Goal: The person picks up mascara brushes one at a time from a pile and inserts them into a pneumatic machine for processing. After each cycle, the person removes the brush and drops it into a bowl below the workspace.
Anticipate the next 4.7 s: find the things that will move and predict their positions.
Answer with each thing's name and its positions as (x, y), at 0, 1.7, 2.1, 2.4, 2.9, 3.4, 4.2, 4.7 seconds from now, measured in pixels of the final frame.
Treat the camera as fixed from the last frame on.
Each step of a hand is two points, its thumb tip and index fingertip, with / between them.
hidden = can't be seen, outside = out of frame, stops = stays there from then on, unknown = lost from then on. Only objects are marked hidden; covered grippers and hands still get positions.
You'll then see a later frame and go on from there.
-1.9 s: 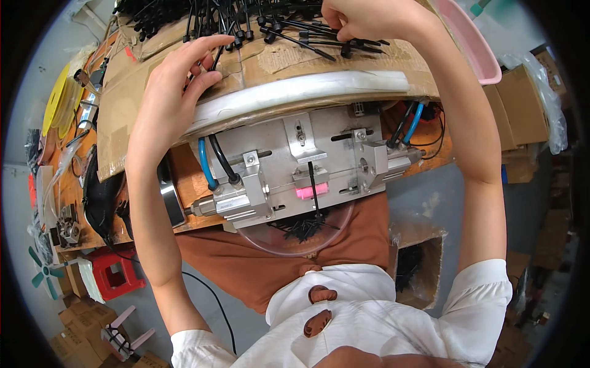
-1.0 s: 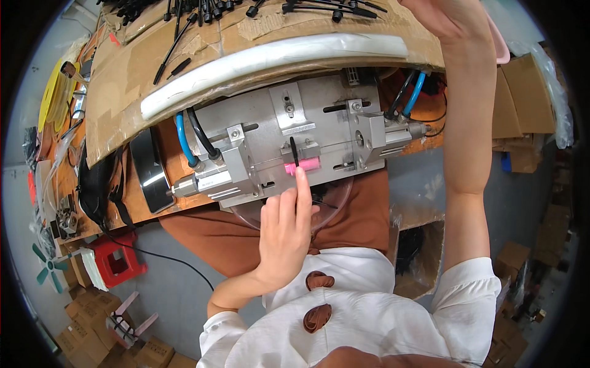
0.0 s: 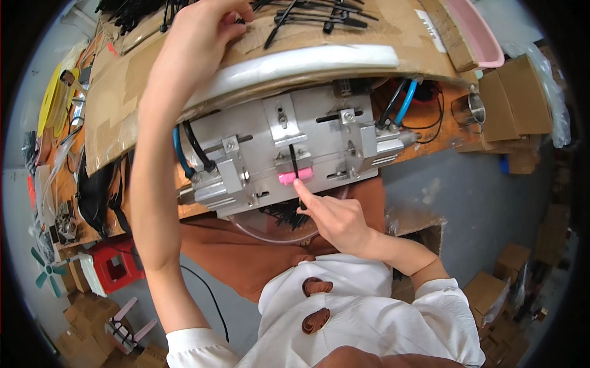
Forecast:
black mascara brush: (240, 20) (301, 169) hidden hidden hidden hidden hidden hidden
black mascara brush: hidden (326, 169) (295, 172) hidden hidden hidden hidden hidden
black mascara brush: hidden hidden (232, 14) (274, 154) (291, 163) hidden hidden hidden
black mascara brush: hidden hidden (247, 39) (240, 56) (240, 56) (248, 52) (298, 162) (300, 177)
black mascara brush: hidden hidden hidden hidden (385, 29) (296, 170) hidden hidden
left hand: (233, 28)/(239, 18) (273, 158)/(287, 103) (230, 50)/(240, 18) (281, 213)/(276, 165) (294, 213)/(297, 169) (204, 76)/(210, 66) (299, 216)/(298, 175) (292, 218)/(283, 173)
right hand: (305, 210)/(298, 179) (329, 209)/(327, 178) (308, 213)/(299, 177) (284, 15)/(280, 7) (394, 65)/(377, 28) (303, 213)/(299, 182) (265, 11)/(270, 7) (322, 205)/(319, 176)

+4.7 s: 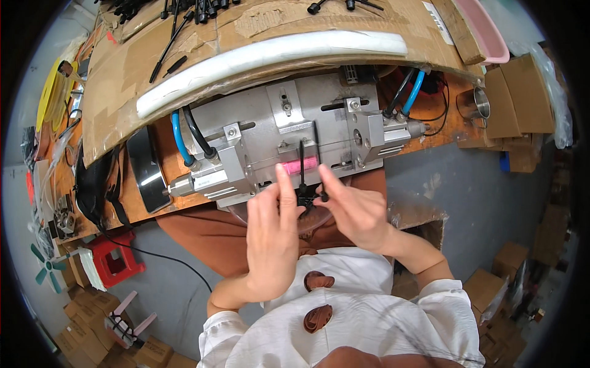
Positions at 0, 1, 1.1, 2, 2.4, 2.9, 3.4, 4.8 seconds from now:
black mascara brush: (171, 45) (223, 54) (218, 53) (271, 158) (199, 189) (252, 164) (297, 146) hidden
black mascara brush: hidden hidden hidden hidden (478, 37) (465, 54) (470, 75) (301, 162)
left hand: (293, 210)/(285, 163) (215, 58)/(210, 46) (229, 57)/(216, 45) (307, 210)/(304, 176) (241, 219)/(200, 189) (279, 225)/(269, 189) (297, 200)/(302, 160) (280, 200)/(281, 190)
right hand: (324, 196)/(322, 166) outside outside unknown

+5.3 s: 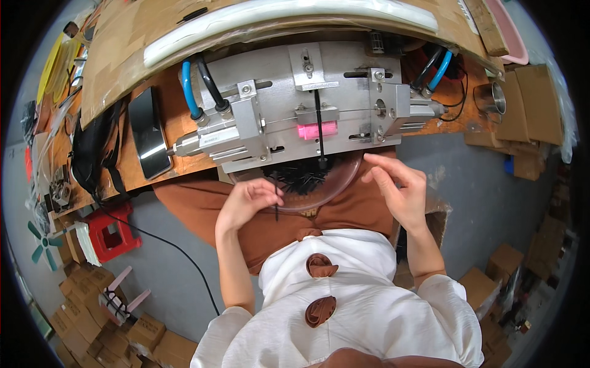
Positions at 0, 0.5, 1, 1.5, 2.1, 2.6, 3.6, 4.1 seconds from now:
black mascara brush: (277, 198) (271, 197) (257, 205) (176, 201) (174, 202) (207, 207) (282, 215) (273, 253)
black mascara brush: hidden hidden hidden hidden hidden hidden (313, 227) (309, 268)
black mascara brush: hidden hidden hidden hidden hidden hidden (357, 200) (360, 265)
left hand: (272, 193)/(270, 185) (264, 204)/(273, 191) (251, 210)/(261, 194) (173, 208)/(171, 191) (173, 207)/(171, 193) (272, 182)/(276, 171) (315, 244)/(319, 232) (310, 290)/(301, 276)
right hand: (373, 170)/(369, 152) (336, 198)/(324, 196) (313, 227)/(298, 224) (331, 175)/(323, 172) (325, 171)/(317, 166) (356, 152)/(348, 143) (350, 219)/(342, 220) (347, 288)/(339, 289)

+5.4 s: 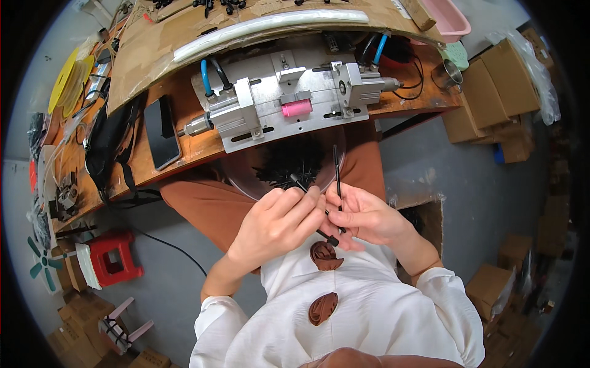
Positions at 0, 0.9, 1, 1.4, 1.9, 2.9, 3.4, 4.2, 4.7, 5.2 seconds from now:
black mascara brush: (302, 187) (322, 152) (321, 154) (326, 161) (313, 160) (261, 193) (220, 191) (243, 185) hidden hidden
black mascara brush: (320, 232) (294, 153) (295, 155) (298, 160) (322, 186) (276, 175) (234, 171) (258, 171) (306, 173) (291, 155)
black mascara brush: (338, 184) (341, 145) (344, 148) (349, 155) (334, 165) hidden hidden hidden hidden hidden
black mascara brush: hidden hidden hidden hidden hidden hidden (325, 166) (321, 189) (320, 205) hidden
black mascara brush: hidden hidden hidden hidden hidden hidden (345, 157) (348, 179) (341, 168) hidden
left hand: (306, 217)/(320, 197) (309, 165)/(298, 139) (312, 166)/(303, 148) (313, 168)/(308, 154) (303, 175)/(310, 152) (284, 186)/(298, 197) (239, 184)/(257, 192) (263, 179)/(281, 181) (304, 186)/(304, 172) (288, 156)/(295, 161)
right hand: (334, 211)/(333, 206) (325, 175)/(308, 182) (325, 178)/(304, 185) (328, 178)/(303, 191) (327, 172)/(310, 192) (291, 190)/(287, 187) (327, 183)/(310, 172) (325, 209)/(315, 219) (317, 193)/(305, 200) (320, 194)/(310, 158)

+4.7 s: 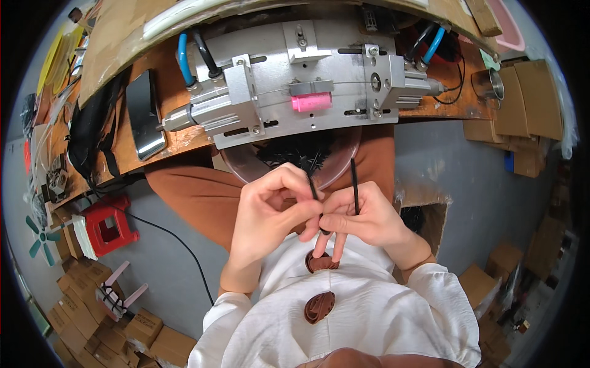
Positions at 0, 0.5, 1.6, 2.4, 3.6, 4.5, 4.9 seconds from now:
black mascara brush: (313, 191) (297, 173) hidden hidden hidden hidden hidden
black mascara brush: (356, 189) hidden (312, 98) hidden hidden hidden hidden
left hand: (308, 205)/(311, 191) (293, 175)/(302, 180) (302, 171)/(301, 146) (325, 199)/(320, 190) outside (191, 17)/(206, 2) (166, 34)/(183, 3)
right hand: (323, 217)/(307, 219) (327, 217)/(321, 180) (320, 151)/(314, 106) outside outside outside outside

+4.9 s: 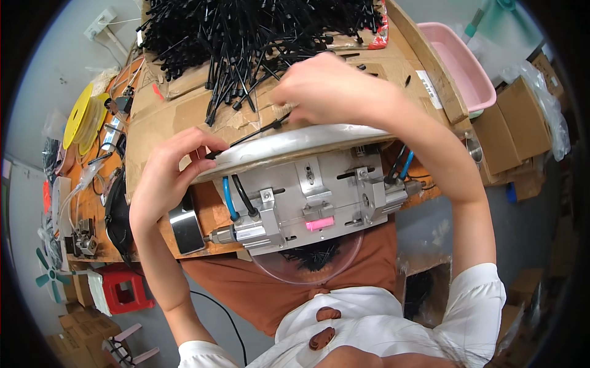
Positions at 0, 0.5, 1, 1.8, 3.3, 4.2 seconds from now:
black mascara brush: (244, 139) (299, 214) (318, 206) hidden hidden hidden
black mascara brush: (284, 118) (348, 107) (454, 104) (320, 214) hidden hidden
black mascara brush: hidden hidden hidden hidden (422, 82) (318, 217)
left hand: (209, 167)/(221, 144) (309, 259)/(304, 227) (326, 249)/(324, 217) (297, 265)/(291, 227) (327, 254)/(323, 222) (248, 103)/(249, 96)
right hand: (298, 107)/(300, 101) (415, 4)/(361, 6) (476, 139)/(457, 99) (325, 251)/(322, 221) (439, 82)/(417, 71) (322, 253)/(320, 223)

